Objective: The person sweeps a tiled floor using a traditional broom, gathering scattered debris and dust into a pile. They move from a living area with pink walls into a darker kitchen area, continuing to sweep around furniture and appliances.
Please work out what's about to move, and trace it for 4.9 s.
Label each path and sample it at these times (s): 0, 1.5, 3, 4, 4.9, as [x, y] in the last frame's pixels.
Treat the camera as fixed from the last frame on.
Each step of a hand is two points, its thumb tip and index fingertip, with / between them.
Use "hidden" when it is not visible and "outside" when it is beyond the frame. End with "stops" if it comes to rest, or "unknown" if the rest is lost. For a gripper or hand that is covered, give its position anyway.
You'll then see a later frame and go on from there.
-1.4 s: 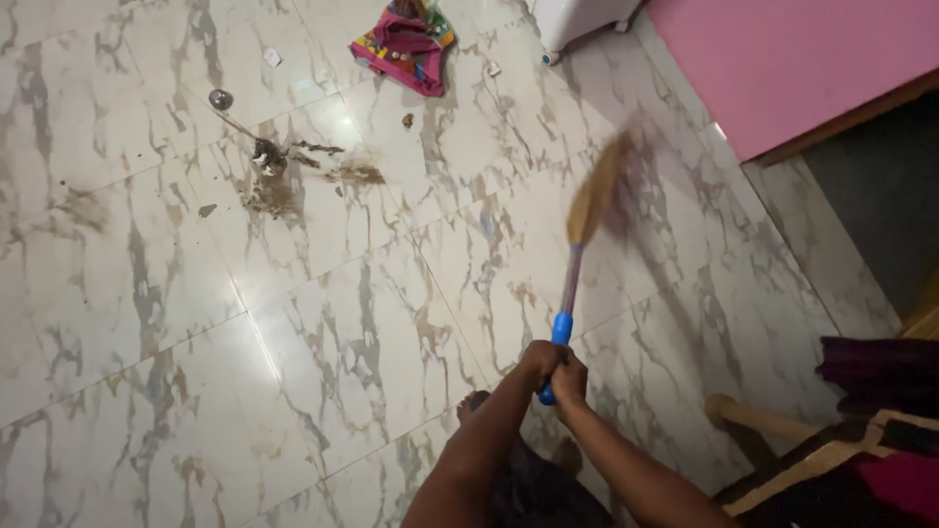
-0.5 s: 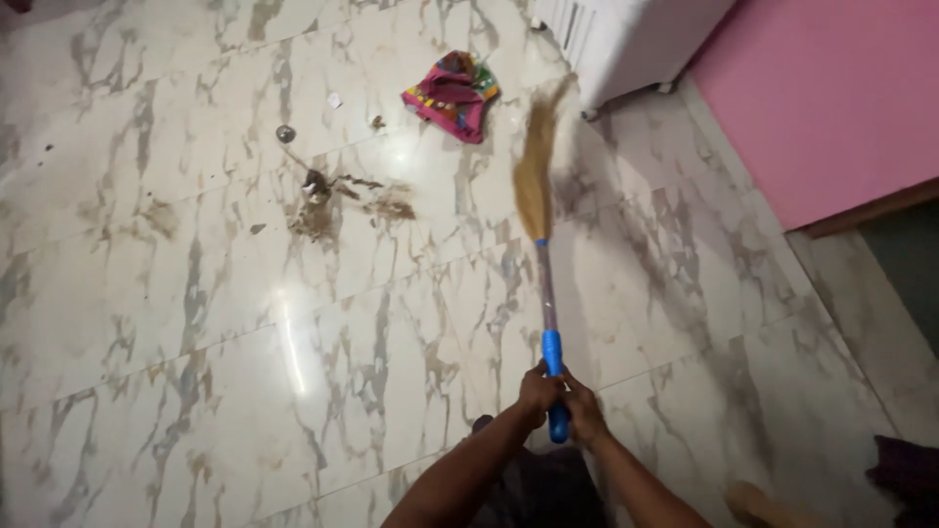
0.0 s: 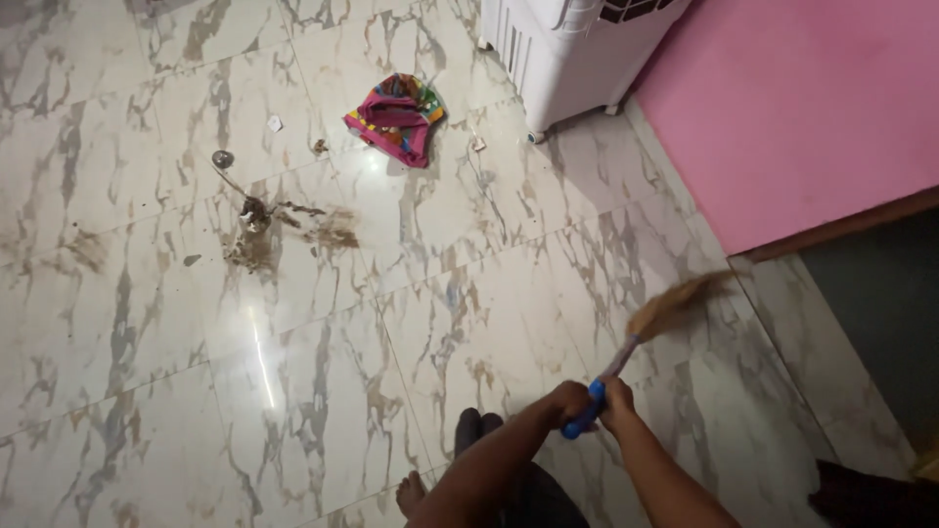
grass broom with blue handle: [635, 337] [553, 263] [653, 211] [737, 158] [665, 161]
left hand: [597, 395]/[600, 398] [622, 372]/[622, 372] [595, 247]/[600, 247] [673, 229]/[670, 228] [665, 229]/[661, 227]
right hand: [600, 364]/[597, 369] [595, 343]/[595, 325] [664, 276]/[679, 274] [784, 238]/[783, 223] [697, 213]/[699, 211]

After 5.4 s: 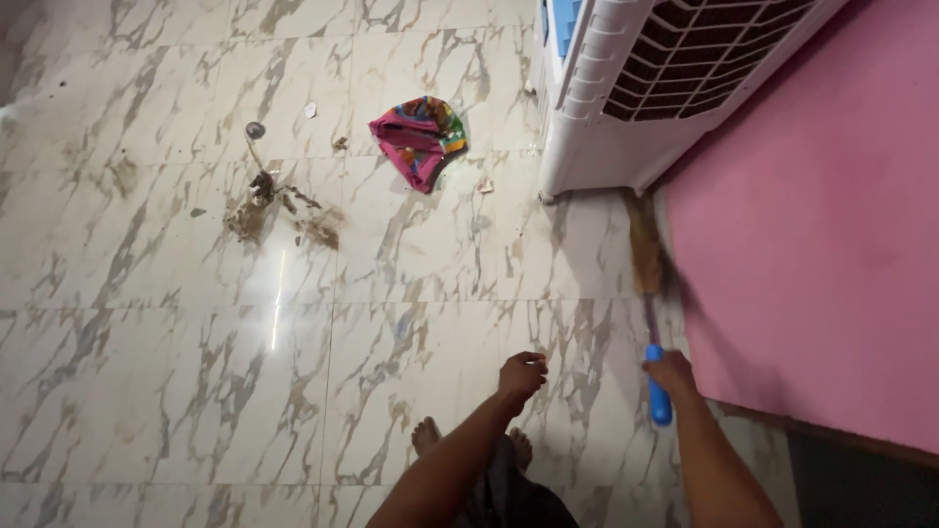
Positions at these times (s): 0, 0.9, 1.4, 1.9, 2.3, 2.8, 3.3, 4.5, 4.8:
grass broom with blue handle: [647, 296] [578, 277] [440, 302] [390, 274] [347, 310] [360, 219] [450, 201] [384, 142] [442, 197]
pink multicolored cloth: [420, 141] [420, 141] [420, 141] [307, 134] [206, 101] stops
left hand: [541, 365]/[544, 358] [488, 373]/[493, 367] [421, 383]/[428, 378] [359, 386]/[368, 381] [358, 390]/[366, 384] [345, 346]/[353, 341] [374, 269]/[381, 267] [337, 272]/[344, 270] [342, 289]/[348, 288]
right hand: [638, 362]/[651, 365] [586, 355]/[592, 356] [445, 356]/[451, 361] [407, 367]/[418, 354] [366, 371]/[373, 373] [396, 323]/[406, 306] [444, 248]/[451, 255] [410, 220]/[421, 209] [432, 252]/[453, 252]

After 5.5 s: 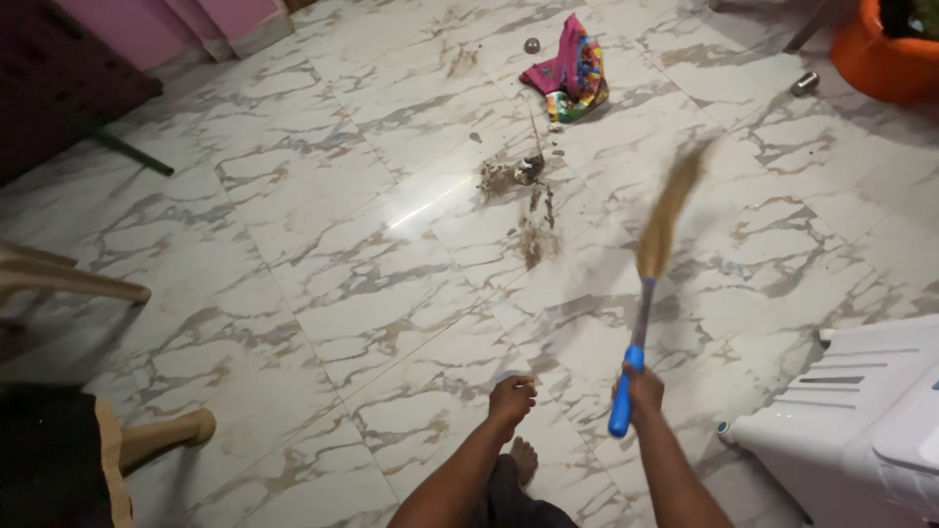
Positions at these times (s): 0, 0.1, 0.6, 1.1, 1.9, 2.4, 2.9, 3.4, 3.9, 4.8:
grass broom with blue handle: [648, 282] [653, 320] [598, 309] [418, 416] [445, 442] [491, 345] [559, 461] [531, 306] outside [389, 293]
left hand: [533, 385]/[535, 381] [523, 388]/[526, 383] [480, 443]/[483, 432] outside/[448, 520] outside [527, 497]/[522, 488] [527, 478]/[526, 470] [518, 485]/[514, 477] [462, 478]/[464, 472] [336, 482]/[338, 474]
right hand: [622, 356]/[619, 366] [609, 383]/[610, 388] [602, 374]/[603, 377] [533, 500]/[521, 456] [533, 444]/[537, 439] [597, 407]/[591, 379] [699, 446]/[675, 423] [635, 369]/[626, 339] [524, 476]/[502, 470] [437, 329]/[456, 328]

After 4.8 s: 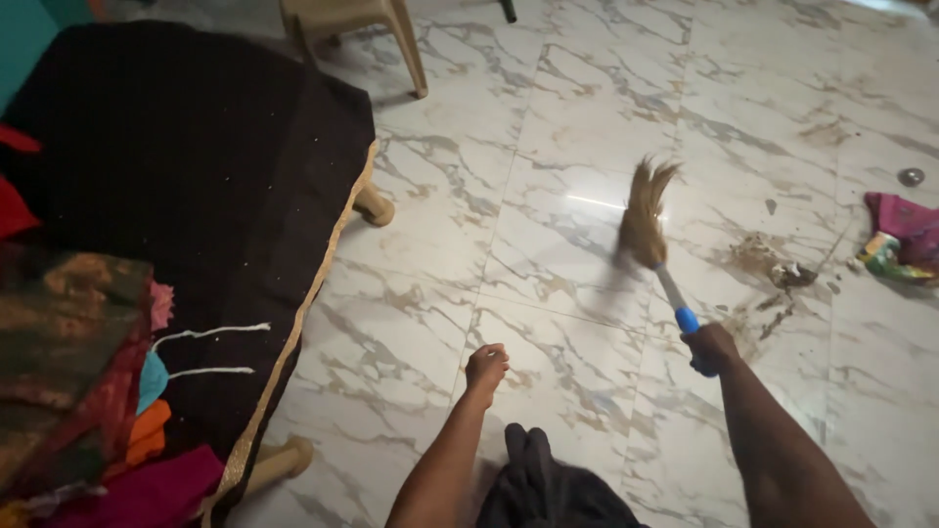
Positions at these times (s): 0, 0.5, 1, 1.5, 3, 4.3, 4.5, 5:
grass broom with blue handle: [660, 270] [492, 232] [581, 180] [723, 101] [692, 4] outside outside outside
left hand: [505, 353]/[505, 348] [510, 310]/[510, 306] [532, 254]/[531, 250] [590, 195]/[590, 194] [593, 33]/[576, 16] outside outside outside
right hand: [672, 332]/[684, 345] [562, 322]/[567, 305] [635, 243]/[636, 241] [739, 186]/[748, 181] [680, 88]/[693, 82] outside outside outside

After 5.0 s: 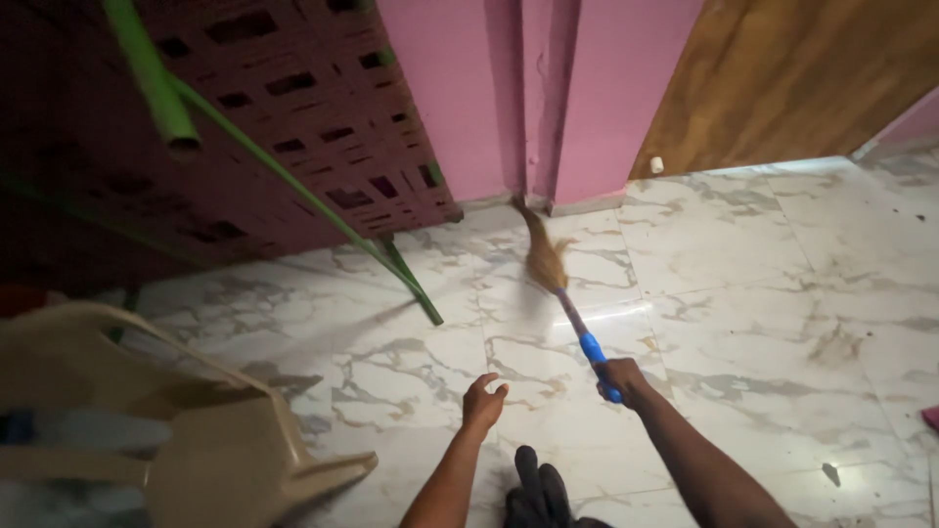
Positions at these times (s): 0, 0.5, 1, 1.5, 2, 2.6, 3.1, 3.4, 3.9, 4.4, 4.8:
grass broom with blue handle: [562, 293] [526, 313] [732, 276] [710, 249] [788, 192] [823, 160] outside [915, 368] [937, 514] [750, 448] [765, 299]
left hand: [506, 383]/[494, 373] [572, 342]/[561, 330] [611, 286]/[599, 280] [685, 252]/[673, 246] [687, 204]/[682, 207] [805, 285]/[787, 289] [864, 336]/[838, 331] [838, 377]/[818, 373] [777, 496]/[722, 482] [682, 410]/[665, 411] [686, 302]/[676, 310]
right hand: [588, 368]/[591, 377] [584, 383]/[586, 376] [769, 353]/[776, 354] [767, 341]/[770, 341] [771, 273]/[760, 292] [794, 298]/[800, 300] [801, 355]/[837, 352] [785, 430]/[804, 432] [783, 484]/[785, 491] [702, 399]/[686, 400] [698, 291]/[688, 299]

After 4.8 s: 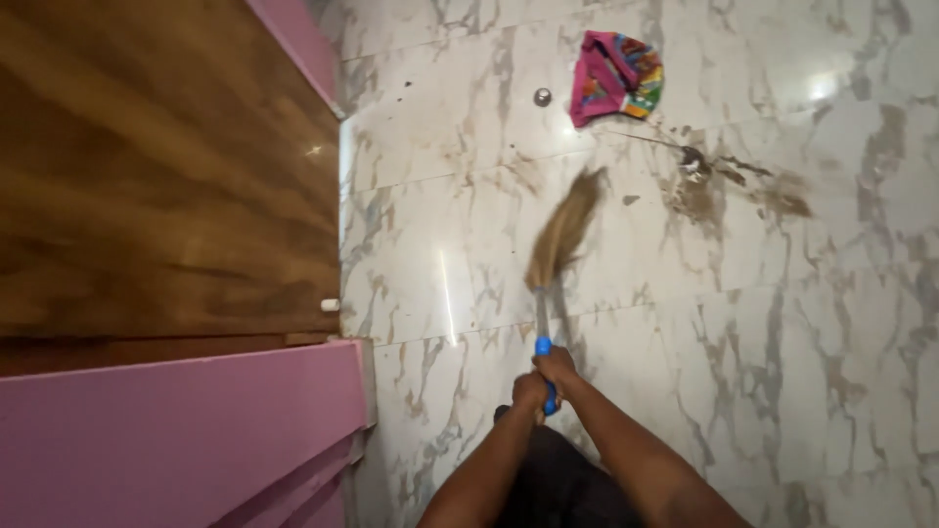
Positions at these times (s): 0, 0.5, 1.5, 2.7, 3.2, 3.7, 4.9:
grass broom with blue handle: [540, 290] [564, 261] [491, 266] [635, 246] [776, 229] [917, 283] [659, 185]
left hand: [544, 369]/[555, 383] [546, 374]/[556, 369] [532, 381]/[527, 374] [617, 354]/[617, 349] [662, 336]/[658, 334] [668, 346]/[664, 342] [612, 342]/[610, 337]
right hand: [532, 356]/[536, 361] [549, 362]/[556, 350] [519, 362]/[520, 357] [651, 321]/[653, 323] [773, 348]/[787, 329] [875, 323]/[874, 337] [716, 314]/[722, 288]

